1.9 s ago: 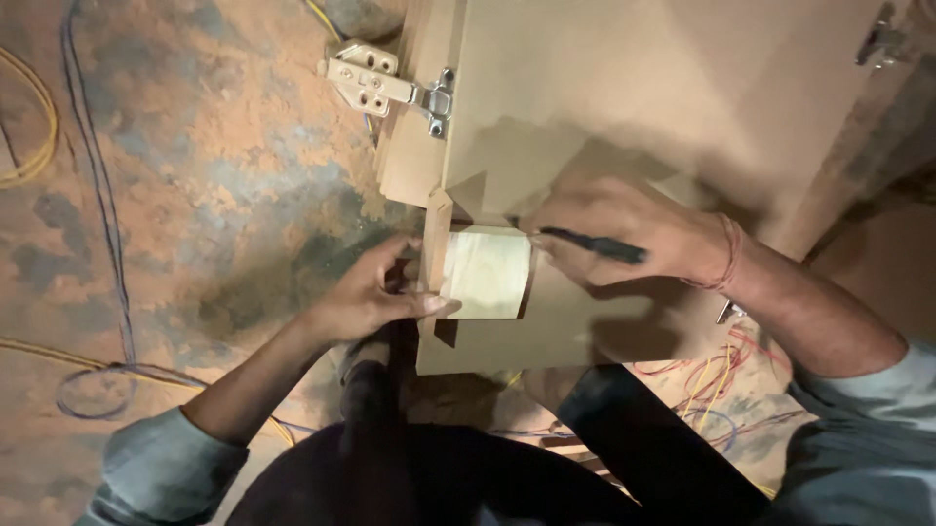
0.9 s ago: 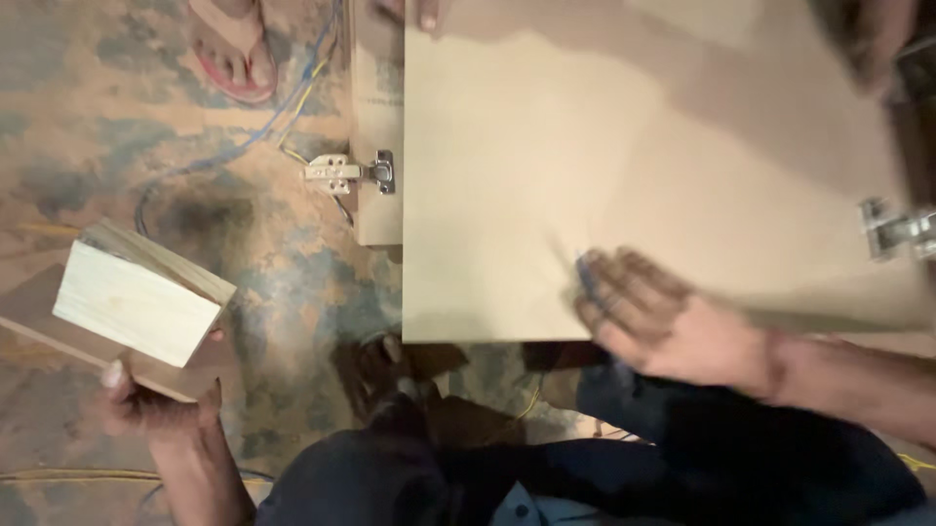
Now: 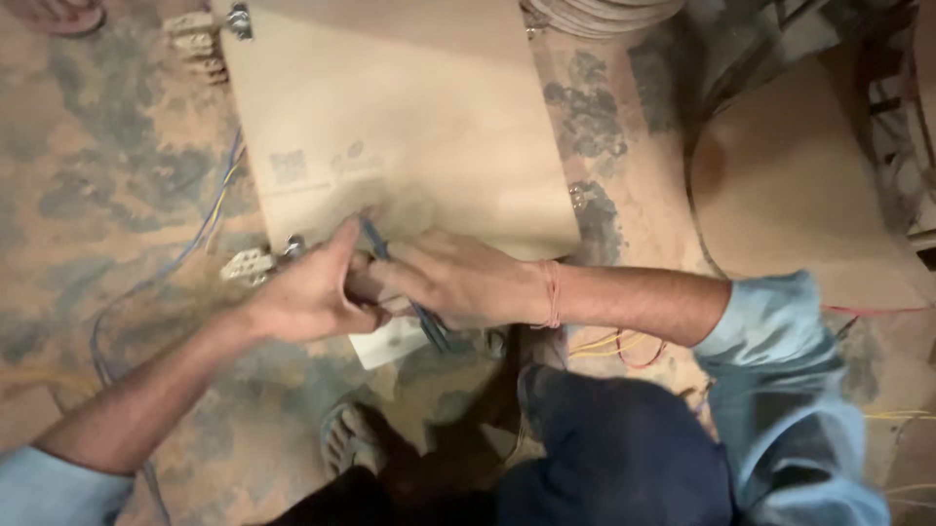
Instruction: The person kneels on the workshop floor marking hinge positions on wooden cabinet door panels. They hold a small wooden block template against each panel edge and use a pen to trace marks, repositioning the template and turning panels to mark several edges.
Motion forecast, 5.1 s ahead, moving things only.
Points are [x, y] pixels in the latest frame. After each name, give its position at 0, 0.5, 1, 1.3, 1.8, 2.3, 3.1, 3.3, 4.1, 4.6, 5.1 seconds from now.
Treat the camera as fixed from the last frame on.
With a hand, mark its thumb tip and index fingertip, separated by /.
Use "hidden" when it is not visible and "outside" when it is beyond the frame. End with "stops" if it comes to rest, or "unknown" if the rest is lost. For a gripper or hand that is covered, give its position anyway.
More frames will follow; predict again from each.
wooden block template: [386, 333] outside outside outside [531, 57] [530, 51] [537, 50] [536, 52] [532, 49] [532, 51] [532, 76]
dark pen: [402, 281] outside outside outside [562, 84] [563, 81] [570, 78] [572, 78] [563, 87] [581, 75] [573, 111]
hinged door panel with printed logo: [398, 110] [398, 110] [398, 110] [384, 114] [382, 155] [379, 163] [379, 175] stops
left hand: [382, 318]/[382, 218] outside outside [503, 16]/outside [510, 102]/[526, 15] [517, 86]/[521, 14] [521, 86]/[519, 20] [517, 87]/[515, 22] [527, 71]/[527, 17] [524, 72]/[522, 29] [523, 96]/[518, 29]
right hand: [428, 300]/[378, 266] outside outside outside [542, 77]/[554, 56] [539, 78]/[546, 59] [542, 74]/[548, 59] [543, 73]/[548, 59] [549, 85]/[544, 77] [575, 74]/[568, 70] [550, 101]/[555, 90]

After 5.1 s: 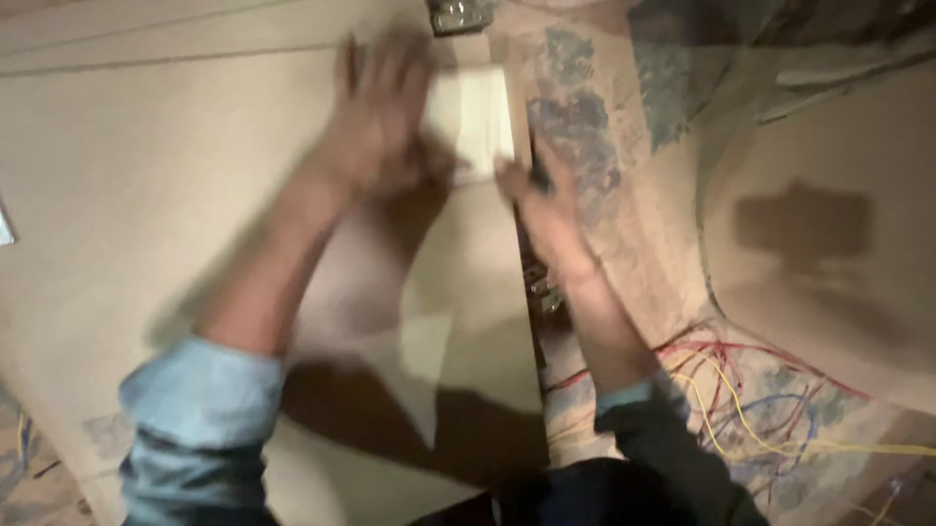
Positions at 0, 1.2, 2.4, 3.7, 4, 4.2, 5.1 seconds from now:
wooden block template: [471, 124] [492, 214] [482, 183] [474, 176] [646, 284] [845, 399] outside
dark pen: [538, 169] hidden [549, 240] [549, 203] [713, 343] [892, 504] outside
hinged door panel with printed logo: [271, 292] [271, 292] [271, 292] [271, 292] [284, 287] [314, 307] hidden
left hand: [458, 165]/[437, 55] [451, 264]/[435, 154] [460, 215]/[427, 130] [449, 212]/[401, 121] outside/[345, 482] outside outside
right hand: [502, 162]/[511, 128] [521, 250]/[525, 240] [533, 220]/[535, 197] [506, 182]/[516, 158] [676, 310]/[684, 293] [846, 448]/[838, 427] outside

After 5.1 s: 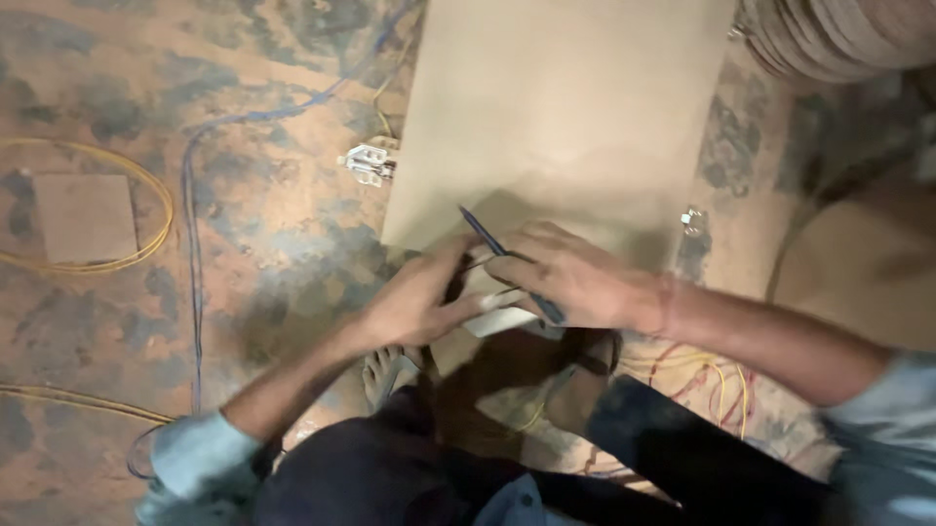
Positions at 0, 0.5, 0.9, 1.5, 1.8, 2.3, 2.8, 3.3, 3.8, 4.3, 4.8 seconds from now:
wooden block template: [500, 304] [328, 248] [414, 262] [361, 227] [324, 253] [321, 115] [340, 109] [276, 211] outside outside outside
dark pen: [509, 263] [456, 220] [457, 235] [458, 258] [470, 254] [478, 248] [488, 245] [432, 252] [493, 245] [569, 230] [567, 222]
plain hinged cabinet door panel: [563, 102] [559, 107] [560, 138] [563, 127] [559, 131] [558, 121] [552, 117] [560, 107] stops
left hand: [490, 312]/[477, 244] [315, 267]/[305, 242] [390, 270]/[376, 253] [340, 243]/[352, 229] [308, 264]/[321, 245] [318, 144]/[274, 138] [363, 143]/[274, 117] [296, 224]/[244, 222] outside outside outside
right hand: [526, 304]/[490, 260] [468, 270]/[446, 228] [470, 310]/[459, 294] [467, 288]/[453, 268] [473, 285]/[453, 258] [483, 286]/[462, 261] [491, 282]/[468, 253] [441, 288]/[427, 265] [530, 284]/[506, 268] [580, 277]/[558, 227] [586, 280]/[557, 221]

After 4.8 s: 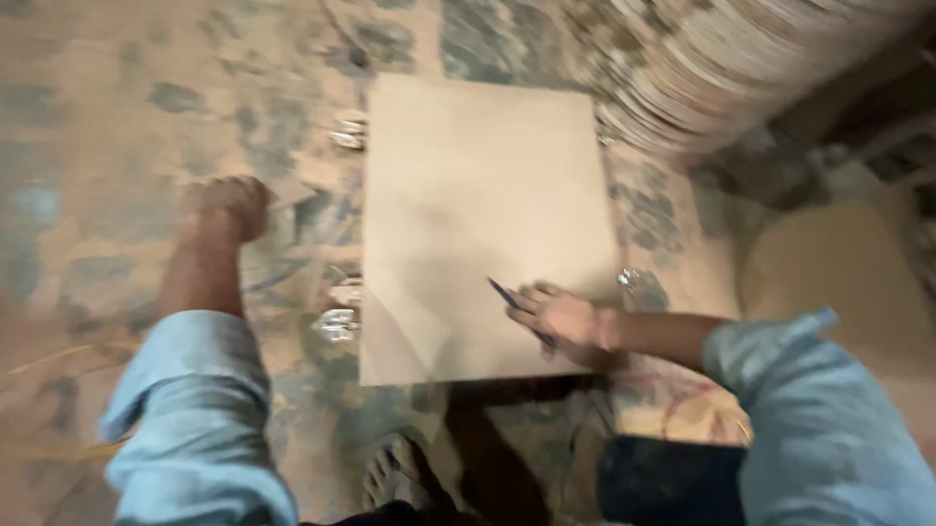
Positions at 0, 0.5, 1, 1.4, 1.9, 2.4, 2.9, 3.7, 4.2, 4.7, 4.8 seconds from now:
wooden block template: [281, 197] [462, 225] [564, 263] [609, 269] [606, 333] [603, 346] [608, 339] stops
dark pen: [518, 310] [624, 238] [600, 254] [652, 290] [647, 363] [648, 370] [654, 364] stops
left hand: [264, 196]/[259, 193] [450, 215]/[466, 182] [537, 247]/[545, 214] [512, 369]/[527, 330] [499, 392]/[533, 374] [491, 385]/[537, 370] [494, 386]/[539, 364] stops
right hand: [551, 356]/[509, 311] [614, 261]/[612, 239] [585, 266]/[587, 238] [633, 279]/[636, 270] [630, 349]/[630, 344] [624, 359]/[624, 347] [628, 352]/[629, 341] [628, 350]/[634, 340] [626, 352]/[625, 343] stops

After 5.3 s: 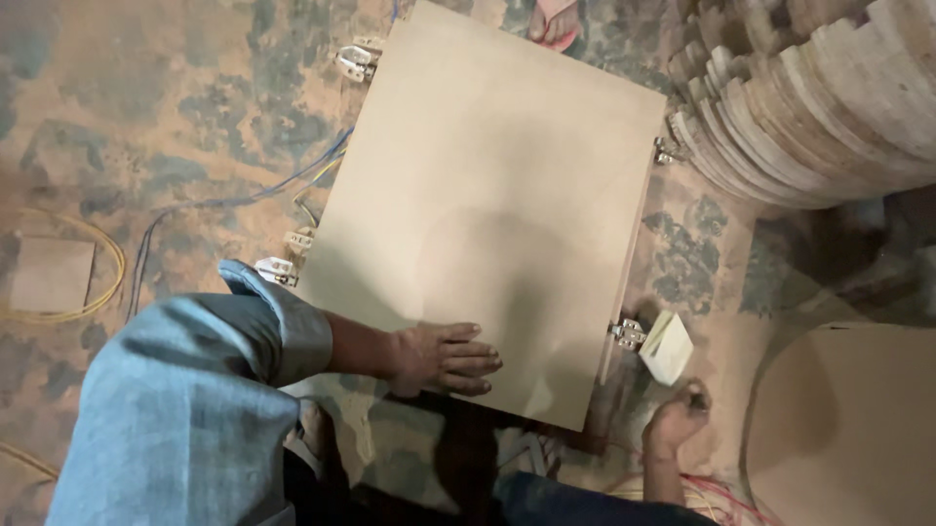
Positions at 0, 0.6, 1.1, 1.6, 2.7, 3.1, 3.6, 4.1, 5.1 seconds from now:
dark pen: [695, 397] [636, 298] [626, 269] hidden outside outside outside outside [886, 277]
plain hinged cabinet door panel: [471, 226] [488, 221] [472, 226] [560, 132] [622, 5] outside outside outside [432, 106]
left hand: [424, 386]/[488, 386] [417, 183]/[380, 137] [378, 124]/[343, 141] outside outside outside outside outside outside
right hand: [695, 367]/[698, 369] [622, 282]/[641, 264] [597, 242]/[626, 237] [719, 260]/[695, 233] outside outside outside [877, 141]/[853, 169] [930, 212]/[844, 166]

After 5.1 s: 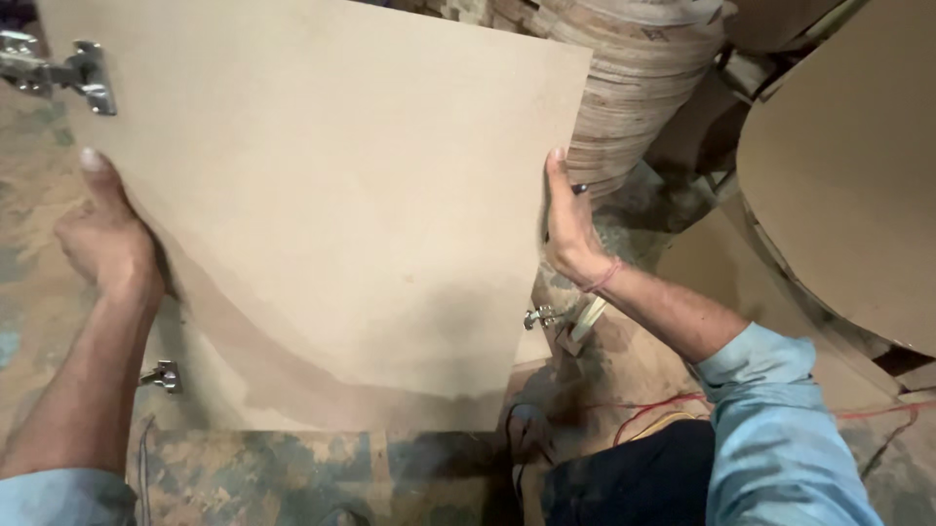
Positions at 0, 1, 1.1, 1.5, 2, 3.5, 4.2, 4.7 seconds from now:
wooden block template: [584, 321] [584, 321] [584, 321] [584, 321] [584, 321] [584, 321] [611, 299] [535, 274]
dark pen: [579, 188] [551, 180] [547, 181] [533, 195] [530, 224] [588, 269] [644, 301] [577, 298]
plain hinged cabinet door panel: [336, 219] [347, 255] [344, 260] [369, 299] [420, 328] [420, 311] stops
left hand: [95, 144]/[130, 200] [145, 191]/[163, 242] [150, 198]/[170, 246] [209, 248]/[212, 293] [298, 281]/[283, 327] [379, 348]/[364, 341] [380, 359]/[362, 342] [514, 282]/[506, 280]
right hand: [557, 155]/[539, 157] [528, 158]/[517, 176] [526, 163]/[514, 185] [510, 176]/[510, 192] [511, 206]/[524, 229] [570, 275]/[582, 256] [619, 294]/[627, 291] [556, 287]/[559, 279]

